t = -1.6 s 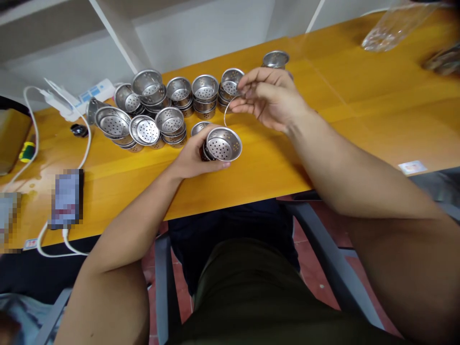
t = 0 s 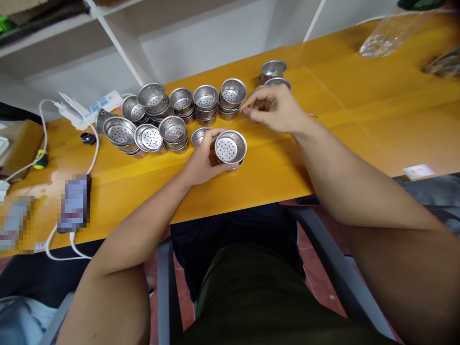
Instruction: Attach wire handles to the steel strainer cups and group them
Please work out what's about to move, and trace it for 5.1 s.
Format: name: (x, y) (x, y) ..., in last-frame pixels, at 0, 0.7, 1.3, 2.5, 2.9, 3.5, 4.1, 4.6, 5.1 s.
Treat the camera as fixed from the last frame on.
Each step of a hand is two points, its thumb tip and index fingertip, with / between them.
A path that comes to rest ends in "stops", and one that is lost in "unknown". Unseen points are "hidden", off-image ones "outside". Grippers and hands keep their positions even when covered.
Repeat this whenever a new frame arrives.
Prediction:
perforated steel strainer cup: (230, 148) (206, 134) (206, 134) (203, 132) (200, 133) (204, 133) (208, 136) (208, 138) (202, 134)
curved wire handle: (242, 111) (230, 110) (216, 122) (216, 114) (212, 123) (216, 122) (210, 130) (211, 131) (208, 136)
left hand: (238, 174)/(229, 133) (222, 157)/(201, 117) (215, 161)/(202, 118) (215, 158)/(200, 117) (212, 158)/(201, 119) (219, 159)/(202, 119) (224, 163)/(209, 122) (221, 159)/(209, 124) (216, 153)/(204, 122)
right hand: (235, 116)/(240, 113) (222, 115)/(230, 112) (202, 127)/(211, 126) (202, 120)/(214, 115) (200, 127)/(210, 126) (203, 125)/(213, 126) (205, 131)/(210, 131) (205, 129)/(211, 132) (207, 151)/(213, 136)

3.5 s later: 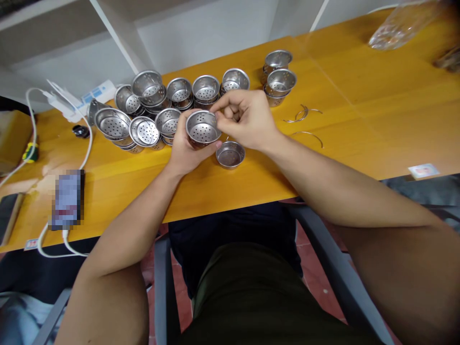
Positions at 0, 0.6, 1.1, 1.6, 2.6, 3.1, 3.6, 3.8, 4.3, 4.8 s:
perforated steel strainer cup: (203, 127) (208, 131) (207, 133) (201, 129) (202, 127) (198, 122) (203, 121) (225, 90) (205, 126) (197, 120)
curved wire handle: (216, 115) (210, 123) (211, 125) (208, 130) (205, 123) hidden hidden hidden hidden hidden
left hand: (218, 155)/(201, 112) (224, 160)/(209, 116) (220, 156)/(209, 118) (216, 149)/(203, 116) (216, 147)/(198, 109) (215, 142)/(194, 107) (218, 150)/(193, 103) (215, 143)/(185, 101) (218, 164)/(215, 166) (218, 153)/(214, 156)
right hand: (202, 119)/(213, 120) (204, 126)/(209, 125) (205, 124)/(210, 126) (206, 147)/(213, 131) (209, 139)/(210, 120) (206, 137)/(204, 128) (203, 145)/(200, 99) (215, 115)/(222, 75) (201, 142)/(200, 116) (203, 136)/(200, 112)

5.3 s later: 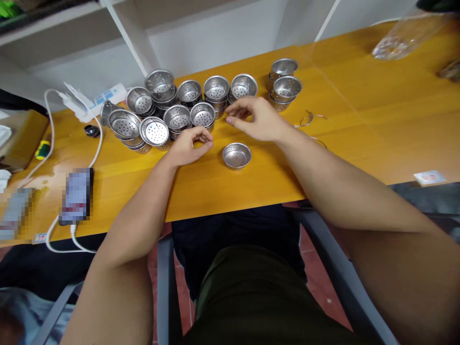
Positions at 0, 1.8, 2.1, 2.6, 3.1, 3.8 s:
perforated steel strainer cup: (236, 155) (222, 135) (221, 134) (221, 135) (224, 139) (218, 133)
curved wire handle: (318, 141) hidden (315, 137) (309, 140) (275, 111) (231, 109)
left hand: (213, 147)/(211, 144) (226, 151)/(220, 123) (227, 150)/(219, 123) (228, 151)/(219, 123) (233, 156)/(222, 129) (221, 149)/(216, 120)

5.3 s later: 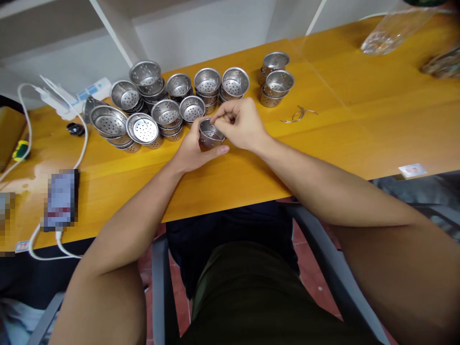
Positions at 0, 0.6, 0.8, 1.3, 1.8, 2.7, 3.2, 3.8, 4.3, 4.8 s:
perforated steel strainer cup: (211, 133) (203, 132) (204, 130) (206, 129) (203, 125) (217, 118) stops
perforated steel strainer cup: (278, 82) (278, 82) (278, 82) (278, 82) (278, 82) (277, 83) (277, 83) (230, 100) (208, 130) (207, 130)
curved wire handle: (213, 125) (211, 134) (210, 133) (211, 127) hidden hidden hidden hidden hidden hidden
left hand: (223, 152)/(213, 119) (218, 147)/(209, 121) (217, 148)/(208, 118) (219, 146)/(208, 116) (220, 148)/(204, 111) (215, 140)/(214, 135) (215, 139)/(215, 136) (220, 149)/(210, 112) (223, 149)/(208, 115) (223, 149)/(208, 115)
right hand: (211, 125)/(211, 126) (212, 141)/(218, 131) (209, 143)/(217, 133) (212, 134)/(214, 123) (205, 147)/(205, 134) (244, 89)/(249, 93) (265, 109)/(282, 77) (223, 127)/(226, 65) (249, 111)/(259, 101) unknown

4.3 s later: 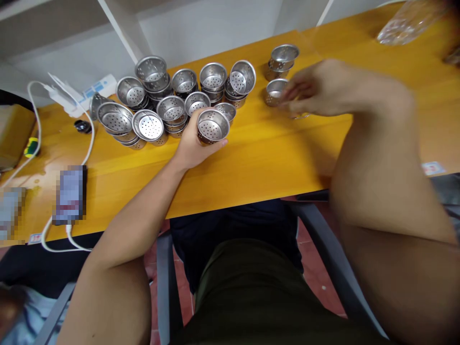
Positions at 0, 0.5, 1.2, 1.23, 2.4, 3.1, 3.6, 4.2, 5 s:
curved wire handle: hidden hidden (268, 72) (265, 71) (220, 111) (216, 124) (219, 134) (215, 134) (215, 125)
left hand: (228, 146)/(213, 111) (228, 146)/(213, 112) (228, 147)/(213, 111) (228, 147)/(213, 111) (223, 145)/(207, 110) (216, 134)/(207, 113) (226, 153)/(215, 116) (227, 146)/(213, 115) (224, 145)/(210, 114)

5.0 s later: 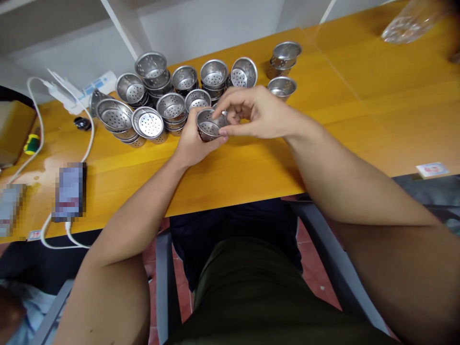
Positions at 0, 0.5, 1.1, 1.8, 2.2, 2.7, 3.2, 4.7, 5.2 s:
perforated steel strainer cup: (211, 124) (211, 122) (224, 99) stops
perforated steel strainer cup: (287, 52) (287, 52) (287, 52) (287, 52) (285, 52) (279, 34) (236, 113) (319, 86) (319, 86)
perforated steel strainer cup: (281, 66) (281, 66) (281, 66) (281, 66) (279, 66) (255, 61) (216, 125) (216, 124) (208, 127)
left hand: (224, 143)/(210, 111) (226, 145)/(207, 104) (221, 135)/(208, 109) (220, 134)/(210, 111) (220, 135)/(211, 113) (225, 145)/(210, 103) (228, 151)/(218, 106) stops
right hand: (216, 141)/(215, 127) (213, 146)/(208, 132) (222, 119)/(228, 117) (308, 33)/(305, 12) (268, 76)/(291, 41) (253, 92)/(262, 22) (227, 137)/(223, 95) (289, 120)/(288, 122) (278, 125)/(287, 126)

